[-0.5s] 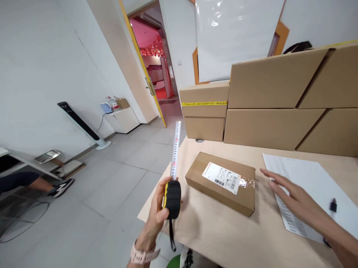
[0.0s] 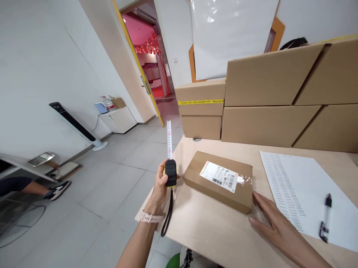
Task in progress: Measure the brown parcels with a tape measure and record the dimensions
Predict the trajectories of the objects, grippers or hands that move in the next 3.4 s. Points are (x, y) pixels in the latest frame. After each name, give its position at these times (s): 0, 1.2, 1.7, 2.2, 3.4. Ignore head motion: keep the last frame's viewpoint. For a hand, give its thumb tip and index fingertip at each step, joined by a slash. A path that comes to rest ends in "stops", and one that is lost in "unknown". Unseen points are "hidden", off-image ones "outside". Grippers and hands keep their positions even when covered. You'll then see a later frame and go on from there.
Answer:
yellow and black tape measure: (170, 173) (176, 223) (187, 235) (198, 247) (211, 259)
left hand: (168, 175)/(169, 161) (150, 237)/(193, 191) unknown
right hand: (253, 219)/(251, 191) (276, 156)/(267, 148) (244, 144)/(234, 142) (237, 147)/(228, 148) (236, 152)/(227, 151)

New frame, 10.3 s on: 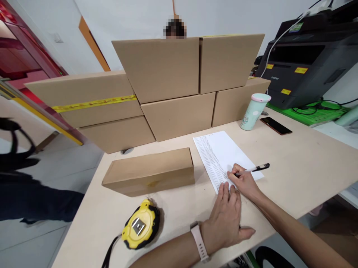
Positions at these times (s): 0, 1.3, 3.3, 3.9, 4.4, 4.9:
yellow and black tape measure: (141, 225) (141, 225) (141, 225) outside outside outside
small brown parcel with white label: (150, 172) (150, 172) (150, 172) (156, 182) (161, 224) (161, 224)
black and clear pen: (251, 170) (253, 170) (237, 185) stops
right hand: (228, 172)/(236, 177) (230, 172)/(238, 176) (245, 164)/(239, 158) (162, 187)/(154, 165) (178, 255)/(175, 243) outside

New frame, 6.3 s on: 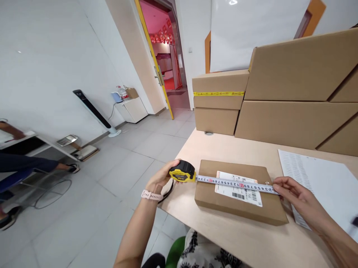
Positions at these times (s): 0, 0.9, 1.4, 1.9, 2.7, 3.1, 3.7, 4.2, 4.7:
yellow and black tape measure: (182, 172) (182, 171) (181, 171) (181, 172) (212, 267) (204, 265) (214, 224) (220, 224) (221, 225)
small brown parcel with white label: (239, 191) (239, 191) (239, 191) (239, 191) (239, 191) (239, 191) (235, 170) stops
left hand: (180, 160)/(185, 167) (178, 160)/(184, 167) (177, 159)/(184, 167) (178, 159)/(184, 168) outside/(228, 230) outside/(215, 220) (205, 224)/(221, 198) (211, 215)/(226, 208) (214, 218)/(227, 204)
right hand: (274, 185)/(273, 184) (272, 184)/(273, 188) (272, 185)/(272, 188) (272, 184)/(273, 188) (279, 160)/(278, 160) (268, 202)/(256, 169) (245, 188)/(245, 171) (256, 152)/(247, 151) (242, 149)/(234, 153)

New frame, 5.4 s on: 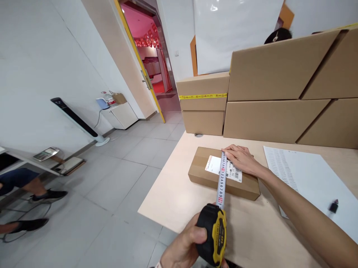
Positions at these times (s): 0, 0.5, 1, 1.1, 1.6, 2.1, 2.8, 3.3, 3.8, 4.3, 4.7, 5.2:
yellow and black tape measure: (212, 234) (212, 234) (207, 232) (197, 228) (183, 191) (186, 173) (202, 201) (201, 203) (203, 208) (204, 209) stops
small brown parcel with white label: (224, 173) (224, 173) (224, 173) (224, 173) (224, 173) (231, 160) (229, 150) stops
left hand: (204, 234)/(218, 213) (205, 235)/(218, 209) (199, 236)/(213, 207) (188, 233)/(201, 199) (178, 192)/(183, 175) (183, 174)/(190, 155) (192, 195)/(211, 178) (190, 190)/(215, 188) (191, 196)/(216, 190) (192, 197)/(218, 192) (194, 200)/(219, 193) (193, 201)/(218, 195)
right hand: (226, 152)/(219, 154) (226, 152)/(219, 154) (232, 153)/(224, 147) (244, 156)/(237, 147) (257, 202)/(251, 185) (257, 175)/(263, 161) (246, 160)/(252, 145) (258, 153)/(257, 139) (235, 126)/(228, 135) (232, 129)/(229, 141) (232, 129)/(232, 141) (232, 129)/(229, 140)

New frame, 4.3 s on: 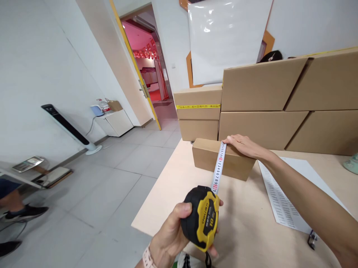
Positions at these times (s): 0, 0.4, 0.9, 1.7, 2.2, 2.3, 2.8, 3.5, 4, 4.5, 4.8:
yellow and black tape measure: (201, 217) (202, 218) (202, 219) (202, 220) (202, 221) (202, 220) (198, 227) (194, 191) (191, 186) stops
black and clear pen: (314, 234) (314, 234) (314, 234) (314, 234) (314, 234) (314, 234) (314, 234) outside (357, 219) (356, 211) (352, 209)
left hand: (190, 205)/(215, 198) (192, 207)/(215, 199) (191, 208)/(215, 202) (192, 210)/(217, 204) (192, 213)/(217, 205) (194, 217)/(216, 202) (191, 245)/(213, 200) (188, 200)/(206, 180) outside/(307, 245) outside/(316, 235) outside/(316, 236)
right hand: (226, 137)/(224, 148) (226, 137)/(226, 149) (227, 137)/(224, 148) (227, 137)/(223, 147) (226, 137)/(223, 147) (226, 137)/(224, 146) (326, 186)/(340, 196) (351, 216)/(339, 200) (320, 200)/(305, 196) (300, 198)/(308, 208) (301, 201)/(313, 214)

